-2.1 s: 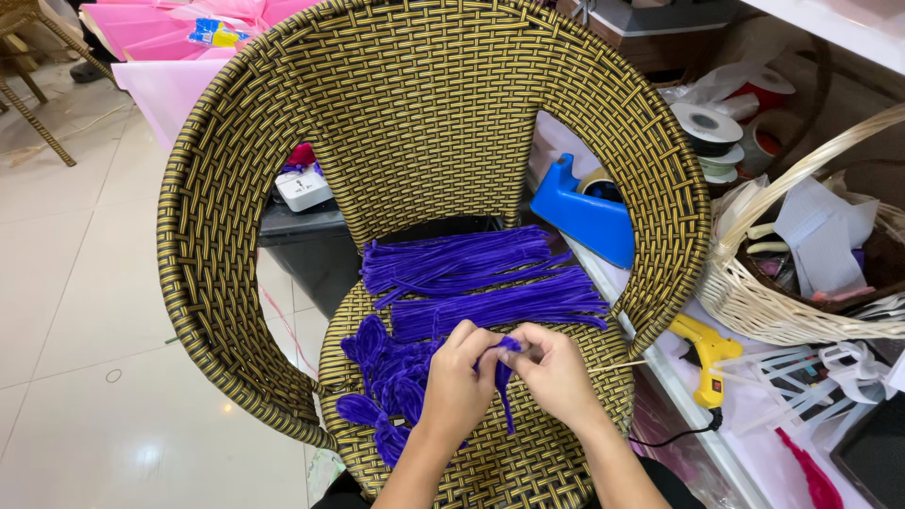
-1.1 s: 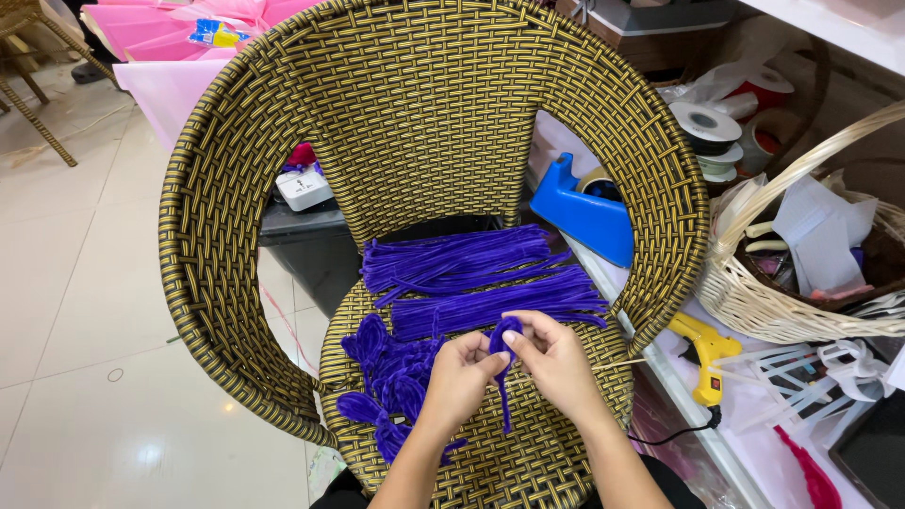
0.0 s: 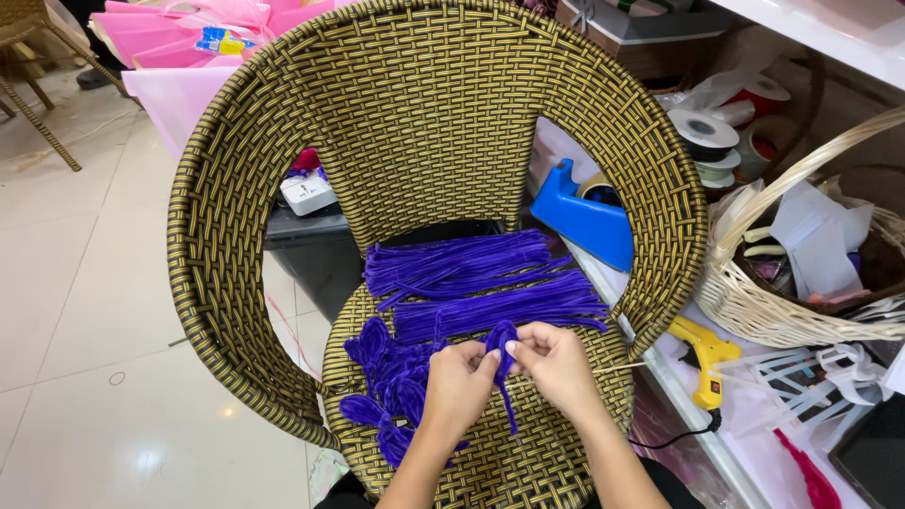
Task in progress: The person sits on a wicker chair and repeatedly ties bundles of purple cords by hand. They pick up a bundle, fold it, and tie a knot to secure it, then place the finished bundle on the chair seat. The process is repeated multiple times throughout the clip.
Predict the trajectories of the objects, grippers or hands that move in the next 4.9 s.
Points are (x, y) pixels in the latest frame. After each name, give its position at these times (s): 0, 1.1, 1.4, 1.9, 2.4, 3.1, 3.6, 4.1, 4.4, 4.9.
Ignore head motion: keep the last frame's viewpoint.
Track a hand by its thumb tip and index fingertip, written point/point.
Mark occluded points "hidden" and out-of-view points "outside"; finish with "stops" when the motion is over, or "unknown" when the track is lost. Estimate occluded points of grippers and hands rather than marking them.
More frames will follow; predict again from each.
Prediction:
left hand: (497, 352)/(501, 373) (491, 347)/(502, 345) (499, 349)/(509, 341) (493, 348)/(501, 342) (495, 347)/(505, 344) (496, 348)/(501, 344) (496, 344)/(501, 343) (497, 346)/(500, 336) (498, 348)/(499, 337) (502, 352)/(508, 332)
right hand: (507, 346)/(502, 345) (511, 349)/(507, 356) (500, 349)/(498, 355) (509, 351)/(513, 363) (509, 354)/(519, 364) (502, 352)/(507, 360) (495, 354)/(495, 364) (499, 357)/(492, 360) (500, 357)/(490, 358) (509, 360)/(514, 372)

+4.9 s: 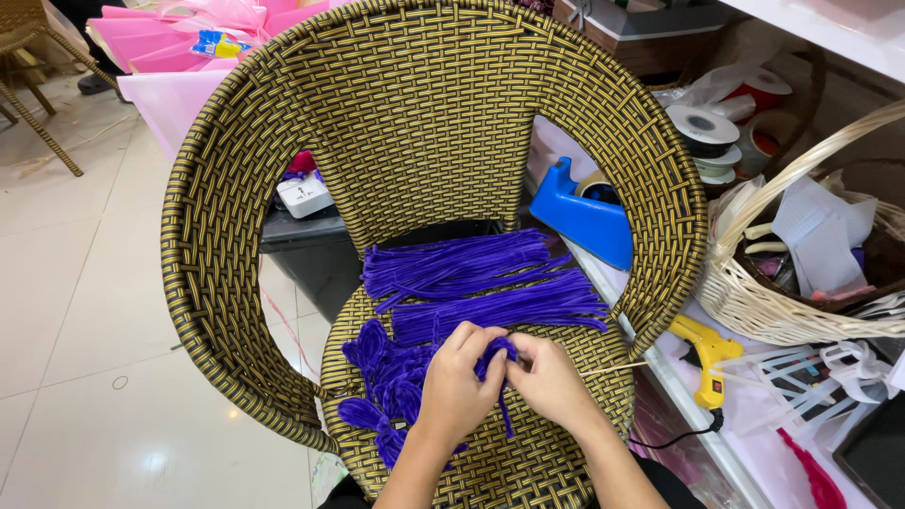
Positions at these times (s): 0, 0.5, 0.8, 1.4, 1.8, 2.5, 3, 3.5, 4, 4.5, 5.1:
purple pipe cleaner petal with stem: (498, 359) (499, 363) (503, 361) (497, 361) (502, 361) (501, 356) (508, 368) (505, 369) (514, 369) stops
left hand: (500, 353)/(506, 333) (489, 347)/(491, 349) (495, 348)/(494, 345) (494, 339)/(488, 352) (497, 337)/(497, 344) (473, 320)/(490, 309) (493, 340)/(504, 336) (498, 349)/(506, 341) (501, 363)/(522, 330) (504, 362)/(529, 356) (498, 373)/(509, 336)
right hand: (509, 361)/(514, 373) (490, 357)/(494, 368) (496, 356)/(495, 364) (491, 352)/(503, 368) (492, 348)/(510, 372) (500, 348)/(502, 371) (503, 359)/(518, 381) (506, 362)/(499, 357) (513, 368)/(512, 372) (523, 367)/(518, 368) (512, 364)/(519, 375)

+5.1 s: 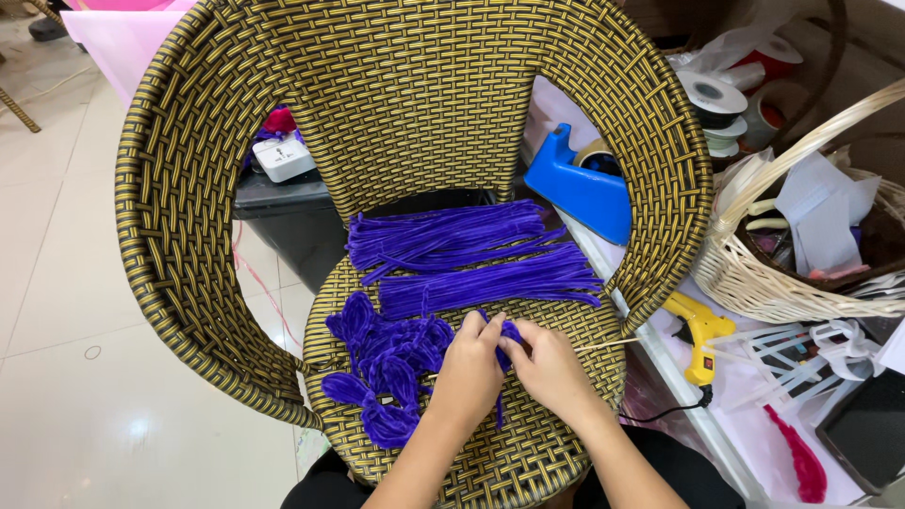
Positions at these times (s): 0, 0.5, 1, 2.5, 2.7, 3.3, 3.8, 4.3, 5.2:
purple pipe cleaner petal with stem: (506, 345) (481, 340) (474, 320) stops
purple pipe cleaner: hidden hidden hidden (544, 263) (539, 252) (531, 252) (520, 260) (539, 267) (553, 315)
left hand: (489, 348)/(500, 311) (462, 336)/(471, 294) (420, 326)/(426, 296) (456, 287)/(451, 282) (447, 279)/(452, 272) (515, 315)/(525, 320) (514, 321)/(524, 326) (519, 331)/(526, 335) (520, 361)/(524, 372)
right hand: (503, 340)/(510, 350) (498, 335)/(495, 340) (505, 371)/(501, 360) (623, 271)/(617, 261) (626, 266)/(624, 258) (535, 297)/(534, 289) (522, 297)/(517, 289) (533, 290)/(521, 282) (590, 270)/(586, 262)

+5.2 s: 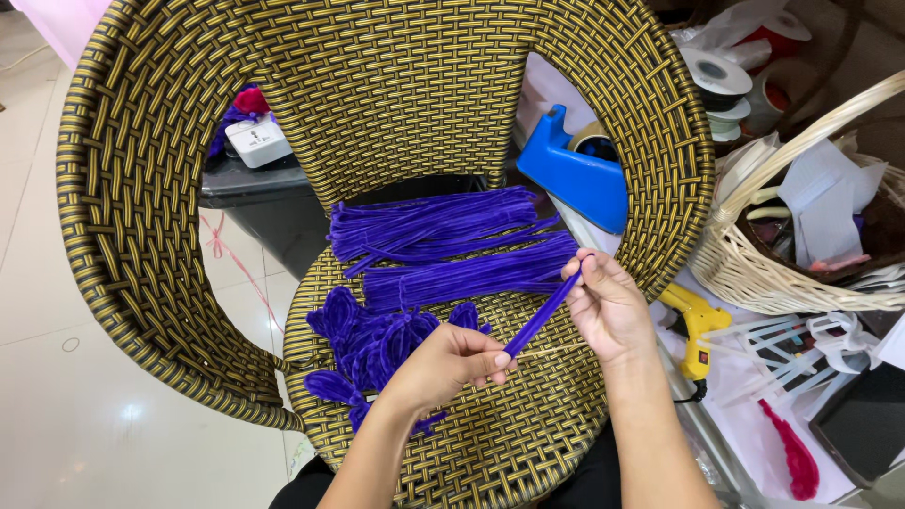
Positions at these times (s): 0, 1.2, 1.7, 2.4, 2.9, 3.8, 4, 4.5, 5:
purple pipe cleaner: (544, 310) (479, 290) (481, 296) (501, 323) (477, 325) (498, 362) stops
left hand: (510, 360)/(514, 372) (489, 313)/(492, 299) (502, 328)/(501, 303) (497, 352)/(507, 335) (478, 348)/(489, 330) (449, 297)/(449, 295) (452, 293)/(447, 292) (481, 313)/(494, 312) (501, 332)/(509, 329)
right hand: (584, 263)/(580, 254) (489, 311)/(489, 306) (488, 320)/(487, 315) (494, 316)/(493, 306) (486, 290)/(482, 296) (557, 263)/(551, 264) (584, 251)/(594, 254) (517, 294)/(514, 290) (523, 281)/(521, 278)

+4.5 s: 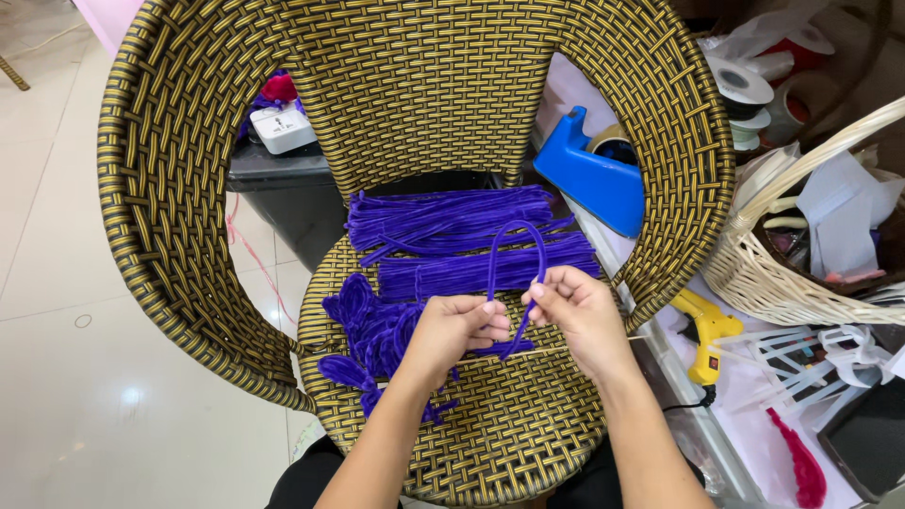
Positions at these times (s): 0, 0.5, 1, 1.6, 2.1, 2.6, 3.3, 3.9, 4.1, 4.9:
purple pipe cleaner: (518, 262) (524, 269) (521, 265) (540, 268) (551, 287) (560, 309) (512, 293) (509, 292) stops
left hand: (495, 306)/(507, 306) (513, 326)/(521, 324) (513, 329)/(519, 325) (526, 335)/(534, 332) (533, 358)/(539, 347) (532, 375)/(536, 368) (477, 308)/(477, 302) (511, 325)/(515, 306) (517, 328)/(519, 303) (512, 326)/(513, 297)
right hand: (531, 288)/(528, 284) (538, 276)/(536, 273) (535, 280)/(535, 272) (523, 303)/(518, 293) (557, 276)/(553, 265) (591, 264)/(572, 253) (565, 296)/(544, 293) (503, 314)/(509, 311) (506, 311)/(515, 309) (506, 301)/(514, 302)

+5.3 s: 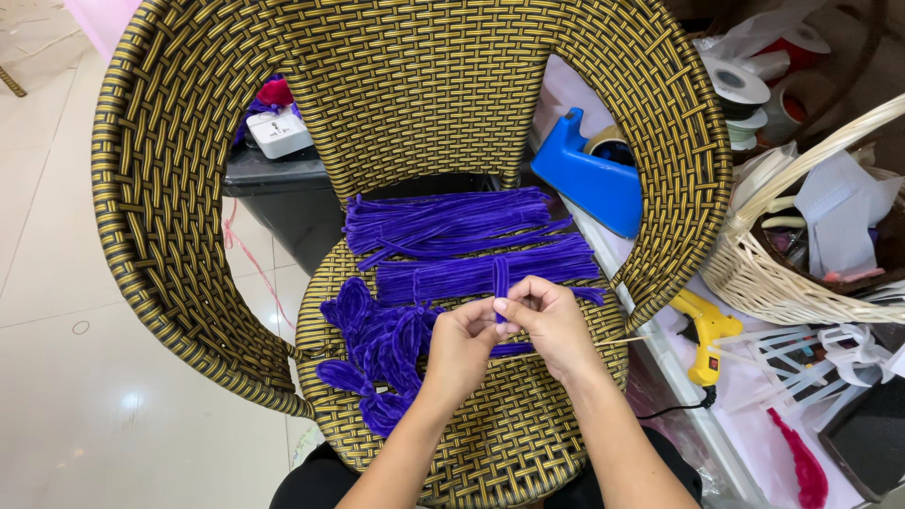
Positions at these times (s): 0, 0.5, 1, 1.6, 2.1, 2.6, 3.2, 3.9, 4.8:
purple pipe cleaner: (501, 286) (505, 290) (513, 311) (502, 310) (507, 339) stops
purple pipe cleaner: hidden hidden hidden hidden hidden (493, 284) (524, 270) (522, 202) (523, 259)
left hand: (506, 327)/(507, 299) (500, 326)/(508, 312) (500, 338)/(510, 323) (477, 339)/(487, 329) (473, 352)/(481, 333) (471, 324)/(469, 275) (447, 289)/(447, 288) (457, 282)/(471, 281) (504, 315)/(514, 312)
right hand: (494, 303)/(504, 302) (492, 308)/(502, 289) (510, 296)/(503, 286) (512, 270)/(503, 275) (521, 288)/(520, 281) (505, 295)/(494, 292) (602, 255)/(599, 249) (578, 270)/(573, 261) (505, 308)/(506, 309)

